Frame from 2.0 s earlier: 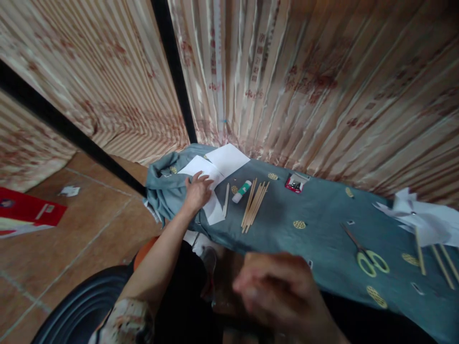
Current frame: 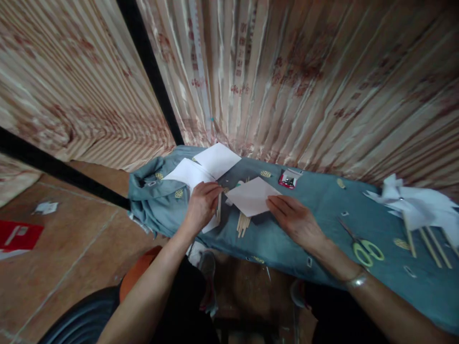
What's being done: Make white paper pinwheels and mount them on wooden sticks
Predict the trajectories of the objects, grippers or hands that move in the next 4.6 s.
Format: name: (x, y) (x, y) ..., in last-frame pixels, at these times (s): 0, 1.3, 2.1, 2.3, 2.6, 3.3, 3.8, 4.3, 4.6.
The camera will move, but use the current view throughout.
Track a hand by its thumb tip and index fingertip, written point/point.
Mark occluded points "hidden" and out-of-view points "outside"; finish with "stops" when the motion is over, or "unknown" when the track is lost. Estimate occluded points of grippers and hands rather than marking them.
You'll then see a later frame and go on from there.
white square paper sheet: (252, 196) (301, 228) (294, 221) (294, 220) (294, 220) (294, 219) (295, 219) (297, 221) (299, 221)
left hand: (216, 196)/(225, 191) (287, 239)/(286, 242) (294, 263)/(300, 237) (294, 264)/(296, 233) (295, 265)/(296, 232) (295, 265)/(295, 232) (293, 262)/(294, 232) stops
right hand: (275, 212)/(262, 204) (326, 254)/(325, 242) (312, 225)/(308, 226) (312, 222)/(307, 224) (311, 220)/(307, 222) (312, 221)/(307, 213) (309, 233)/(308, 222) (325, 249)/(325, 236) (336, 257)/(336, 244)

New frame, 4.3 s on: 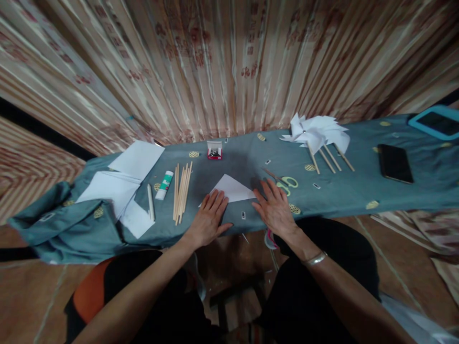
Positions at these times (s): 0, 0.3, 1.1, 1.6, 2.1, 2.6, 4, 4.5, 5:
white square paper sheet: (229, 189) (231, 189) (228, 189) (229, 191) (228, 193) (233, 192) (233, 205) (226, 207) (223, 204)
left hand: (231, 224)/(228, 199) (231, 224)/(229, 199) (226, 226)/(224, 202) (213, 233)/(207, 208) (212, 228)/(204, 205) (223, 221)/(222, 203) (219, 221)/(226, 219) (213, 223)/(216, 222) (209, 222)/(210, 217)
right hand: (253, 202)/(254, 192) (261, 205)/(262, 194) (242, 212)/(241, 199) (260, 202)/(260, 192) (252, 196)/(251, 196) (257, 205)/(255, 207) (255, 209)/(242, 201) (248, 213)/(246, 215) (242, 200)/(244, 204)

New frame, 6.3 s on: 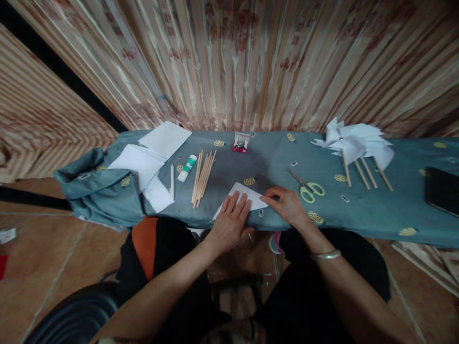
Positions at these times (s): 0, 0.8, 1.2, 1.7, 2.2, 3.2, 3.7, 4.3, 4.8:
white square paper sheet: (242, 197) (242, 196) (242, 195) (244, 196) (241, 199) (240, 199) (244, 200) (248, 179) (246, 198)
left hand: (252, 229)/(251, 203) (249, 228)/(251, 202) (248, 228)/(250, 202) (243, 227)/(247, 203) (216, 230)/(222, 207) (215, 233)/(217, 208) (214, 230)/(218, 207) (198, 182)/(210, 181) (229, 204)/(231, 205)
right hand: (262, 197)/(264, 202) (261, 196)/(263, 200) (251, 205)/(257, 189) (259, 205)/(261, 190) (277, 201)/(275, 190) (265, 203)/(263, 197) (273, 199)/(272, 201) (276, 194)/(276, 194) (280, 203)/(280, 203)

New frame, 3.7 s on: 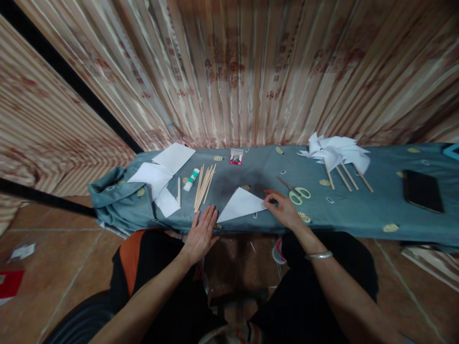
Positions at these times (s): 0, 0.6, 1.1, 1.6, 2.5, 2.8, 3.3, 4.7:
white square paper sheet: (241, 204) (242, 185) (241, 202) (235, 189) (233, 167) (234, 173) (222, 158) (231, 164)
green-handled scissors: (293, 191) (293, 191) (293, 191) (293, 192) (265, 184) (249, 191) stops
left hand: (216, 233)/(218, 211) (201, 189)/(211, 190) (227, 207)/(229, 209) (231, 204)/(228, 201) (218, 169)/(217, 165) (218, 170)/(219, 165) (206, 162)/(205, 157) (214, 166)/(214, 162)
right hand: (265, 202)/(265, 204) (264, 195)/(266, 197) (267, 202)/(269, 203) (294, 194)/(293, 188) (266, 186)/(263, 185) (251, 192)/(244, 195) (246, 200)/(241, 201) (246, 200)/(242, 197)

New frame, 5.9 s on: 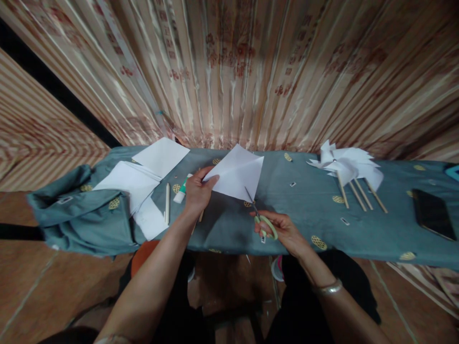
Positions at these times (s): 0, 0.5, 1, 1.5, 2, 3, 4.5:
white square paper sheet: (237, 173) (238, 175) (241, 177) (243, 180) (244, 180) (247, 182) (232, 172)

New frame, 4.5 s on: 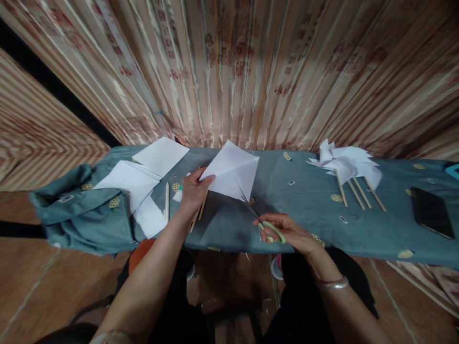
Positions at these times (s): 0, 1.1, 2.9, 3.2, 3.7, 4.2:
white square paper sheet: (231, 171) (257, 202) (237, 179) (232, 177) (226, 170) (230, 172)
green-handled scissors: (260, 221) (286, 195) (264, 212) (261, 220) (256, 233) (254, 237)
left hand: (215, 177)/(214, 171) (237, 187)/(235, 179) (243, 190)/(231, 178) (238, 187)/(229, 176) (233, 180)/(223, 167) (235, 182)/(223, 167)
right hand: (262, 231)/(255, 227) (275, 206)/(278, 196) (252, 217)/(253, 210) (252, 223)/(250, 217) (247, 246)/(242, 238) (244, 247)/(241, 237)

